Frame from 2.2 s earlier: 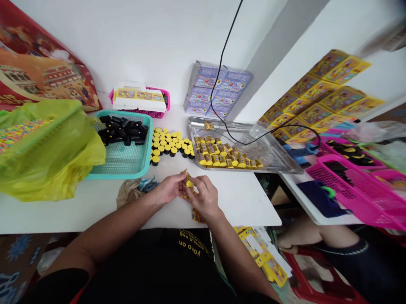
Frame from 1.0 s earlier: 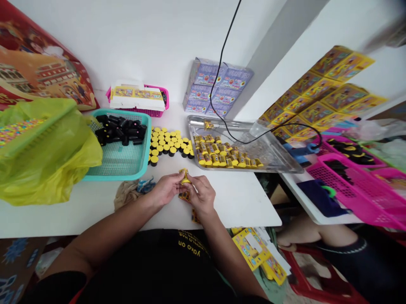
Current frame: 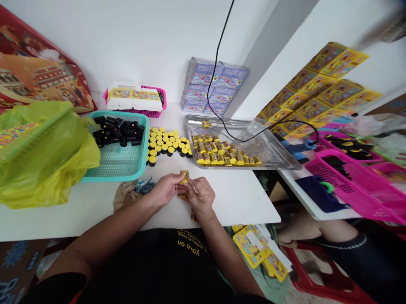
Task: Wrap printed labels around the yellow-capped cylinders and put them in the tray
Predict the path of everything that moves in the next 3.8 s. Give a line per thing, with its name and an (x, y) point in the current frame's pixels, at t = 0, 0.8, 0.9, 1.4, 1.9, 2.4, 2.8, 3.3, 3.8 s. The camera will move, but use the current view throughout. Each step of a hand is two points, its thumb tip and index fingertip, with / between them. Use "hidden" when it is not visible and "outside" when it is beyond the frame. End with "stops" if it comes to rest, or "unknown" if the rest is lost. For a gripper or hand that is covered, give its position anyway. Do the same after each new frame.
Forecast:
yellow-capped cylinder with printed label: (184, 177) (186, 180) (189, 173) (198, 140) hidden hidden hidden hidden hidden
printed yellow label: hidden hidden hidden (185, 186) (185, 186) (185, 181) (180, 179) (159, 195) (158, 192)
left hand: (185, 174)/(184, 179) (184, 172)/(181, 174) (184, 169)/(181, 174) (182, 172)/(178, 178) (185, 183)/(179, 182) (178, 181)/(178, 181) (183, 177)/(179, 182) (163, 195)/(154, 198) (164, 193)/(157, 193)
right hand: (187, 184)/(184, 180) (184, 183)/(187, 177) (191, 175)/(195, 172) (197, 141)/(200, 138) (185, 160)/(187, 163) (189, 181)/(191, 179) (185, 177)/(188, 176) (148, 164)/(154, 160) (169, 183)/(171, 179)

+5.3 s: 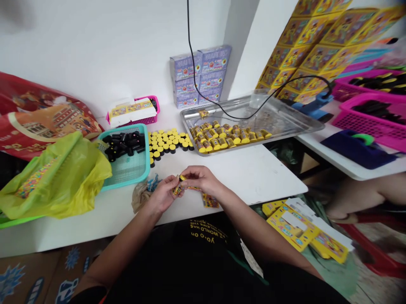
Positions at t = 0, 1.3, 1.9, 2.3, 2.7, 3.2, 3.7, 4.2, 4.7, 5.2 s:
yellow-capped black cylinder: (181, 180) (181, 178) (179, 179) (179, 179) (178, 179) (179, 180) (179, 178) (179, 177) (205, 128) hidden
printed yellow label: (178, 190) (176, 172) (178, 174) (176, 176) (176, 176) (177, 177) (178, 175) (177, 174) (204, 127) hidden
left hand: (181, 179)/(177, 183) (177, 171)/(177, 171) (175, 170)/(180, 174) (175, 172)/(180, 175) (176, 173)/(179, 175) (178, 174)/(181, 179) (179, 175)/(181, 179) (181, 174)/(182, 180) (176, 174)/(178, 181) (158, 188)/(157, 190)
right hand: (182, 184)/(181, 180) (180, 183)/(178, 172) (180, 184)/(175, 175) (181, 185)/(178, 177) (180, 185)/(177, 176) (182, 185)/(177, 179) (184, 182)/(179, 179) (183, 184)/(179, 177) (203, 131)/(205, 126) (195, 155)/(198, 157)

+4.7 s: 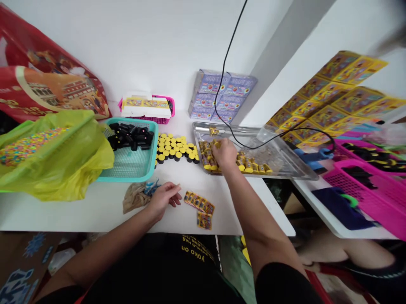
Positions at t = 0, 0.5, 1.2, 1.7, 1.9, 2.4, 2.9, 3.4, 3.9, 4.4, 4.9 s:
yellow-capped black cylinder: hidden hidden hidden hidden hidden hidden hidden hidden (179, 157) (186, 164) (191, 179)
printed yellow label: hidden hidden hidden hidden hidden (197, 190) (195, 189) (191, 189) (174, 169) (182, 175) (185, 180)
stack of printed yellow labels: (199, 203) (199, 203) (201, 204) (192, 188) (197, 190) (193, 193) stops
short printed yellow label: (204, 221) (204, 221) (204, 221) (197, 200) stops
left hand: (180, 184)/(179, 191) (154, 192)/(152, 193) (204, 214)/(198, 206) (198, 206)/(196, 195) (197, 197)/(193, 194) (194, 195)/(189, 193) (195, 192)/(191, 193) (194, 192)/(189, 192) (179, 171)/(174, 176) (182, 178)/(175, 181) (185, 181)/(184, 182)
right hand: (214, 147)/(217, 143) (202, 170)/(204, 172) (207, 207)/(210, 204) (200, 191)/(202, 192) (205, 186)/(203, 187) (208, 194)/(208, 196) (199, 192)/(200, 194) (195, 190)/(196, 192) (179, 158)/(180, 156) (187, 160)/(193, 159) (191, 174)/(198, 171)

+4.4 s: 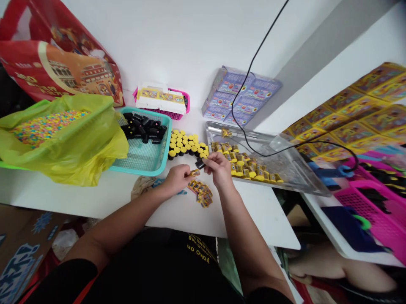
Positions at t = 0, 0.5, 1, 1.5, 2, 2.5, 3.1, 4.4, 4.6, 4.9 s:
yellow-capped black cylinder: (200, 163) (206, 179) (203, 196) (215, 190) (209, 186) (211, 183) (210, 182) (206, 185) (204, 187) (200, 186)
printed yellow label: (194, 173) (197, 180) (200, 186) (203, 188) (202, 187) (203, 187) (205, 185) (200, 188) (198, 186) (197, 182)
left hand: (194, 177)/(187, 178) (197, 180)/(196, 181) (204, 184)/(198, 185) (203, 189)/(199, 186) (206, 192)/(201, 189) (205, 191)/(203, 186) (205, 186)/(202, 185) (204, 179)/(204, 186) (203, 176)/(203, 183) (200, 174)/(200, 179)
right hand: (202, 159)/(208, 159) (206, 174)/(213, 172) (200, 190)/(204, 188) (215, 186)/(215, 182) (210, 182)/(213, 180) (214, 179)/(217, 179) (209, 181)/(215, 182) (208, 190)/(206, 180) (203, 189)/(204, 180) (201, 189)/(202, 180)

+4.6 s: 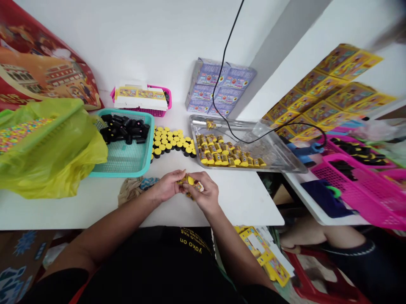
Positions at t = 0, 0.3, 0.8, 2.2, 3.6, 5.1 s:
yellow-capped black cylinder: (188, 181) (185, 180) (182, 174) (183, 176) (185, 175) (190, 176)
printed yellow label: (183, 181) (182, 177) (182, 171) (182, 173) (185, 172) (189, 174)

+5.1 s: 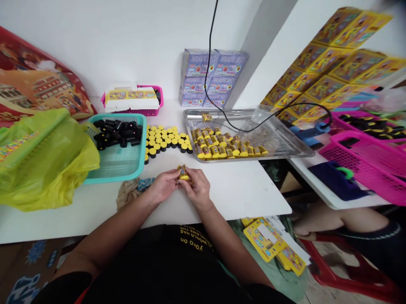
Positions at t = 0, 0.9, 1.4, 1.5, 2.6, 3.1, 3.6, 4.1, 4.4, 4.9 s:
yellow-capped black cylinder: (184, 174) (181, 173) (180, 174) (178, 174) (180, 175) (179, 179) (178, 180) (235, 142) hidden hidden
printed yellow label: (183, 171) (181, 171) (179, 171) (178, 172) (180, 173) (177, 179) (176, 180) (233, 141) hidden hidden
left hand: (182, 171)/(185, 171) (180, 169)/(183, 172) (181, 170)/(181, 174) (180, 170)/(177, 174) (178, 166)/(178, 171) (181, 168)/(178, 176) (179, 166)/(181, 178) (182, 169)/(179, 177) (176, 169)/(169, 175) (150, 186)/(149, 188)
right hand: (180, 181)/(185, 167) (182, 180)/(181, 170) (185, 178)/(182, 172) (184, 178)/(181, 173) (185, 177)/(182, 172) (187, 177)/(183, 177) (182, 182)/(179, 177) (229, 142)/(237, 140) (231, 139)/(232, 142) (203, 182)/(205, 186)

